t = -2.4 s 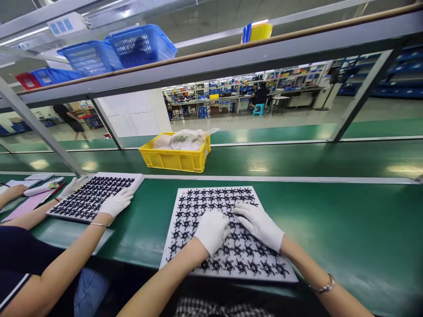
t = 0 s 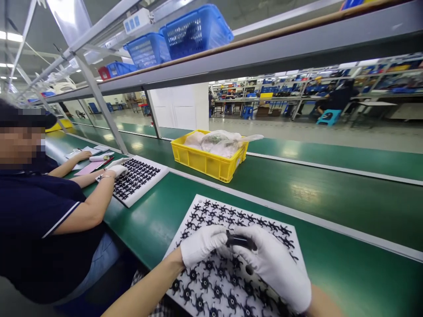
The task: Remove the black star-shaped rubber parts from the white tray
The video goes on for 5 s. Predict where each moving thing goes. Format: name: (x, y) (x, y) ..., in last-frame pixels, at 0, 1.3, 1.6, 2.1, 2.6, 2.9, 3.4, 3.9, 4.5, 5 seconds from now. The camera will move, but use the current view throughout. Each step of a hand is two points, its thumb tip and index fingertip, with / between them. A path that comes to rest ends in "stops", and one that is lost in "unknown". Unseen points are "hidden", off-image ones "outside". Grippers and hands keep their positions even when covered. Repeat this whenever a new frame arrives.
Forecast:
black star-shaped rubber part: (238, 240) (211, 245) (219, 251) (223, 251) (223, 250) (223, 251) (223, 249) (221, 241) (212, 240) (217, 250)
left hand: (233, 236)/(236, 245) (210, 252)/(208, 239) (215, 258)/(214, 243) (215, 252)/(219, 242) (215, 251)/(218, 242) (215, 249)/(218, 242) (210, 246)/(217, 241) (206, 240)/(214, 234) (211, 240)/(212, 230) unknown
right hand: (235, 246)/(232, 234) (216, 244)/(210, 236) (222, 242)/(212, 246) (225, 240)/(219, 253) (224, 237)/(219, 254) (224, 237)/(218, 253) (224, 234)/(218, 254) (225, 228)/(217, 241) (217, 231)/(213, 231) unknown

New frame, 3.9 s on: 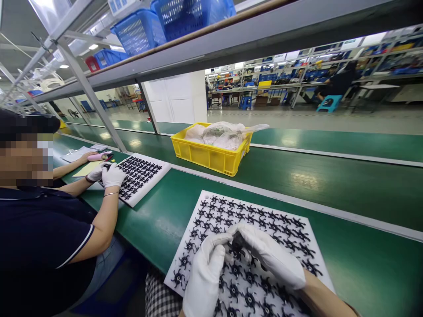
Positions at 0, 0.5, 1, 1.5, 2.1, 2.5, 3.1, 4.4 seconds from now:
black star-shaped rubber part: (237, 242) (225, 240) (231, 250) (237, 260) (269, 267) hidden hidden hidden
right hand: (241, 228)/(232, 241) (230, 230)/(225, 230) unknown

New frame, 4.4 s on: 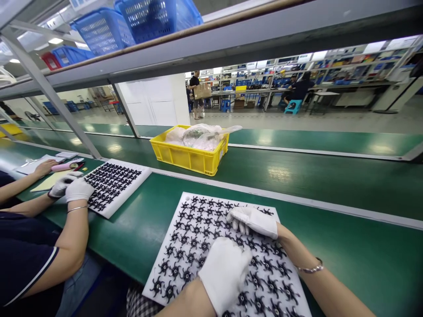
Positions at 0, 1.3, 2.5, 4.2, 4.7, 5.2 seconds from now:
left hand: (244, 264)/(248, 258) (255, 262)/(249, 261) (251, 262)/(245, 260) (246, 259)/(246, 262) (255, 262)/(246, 262) unknown

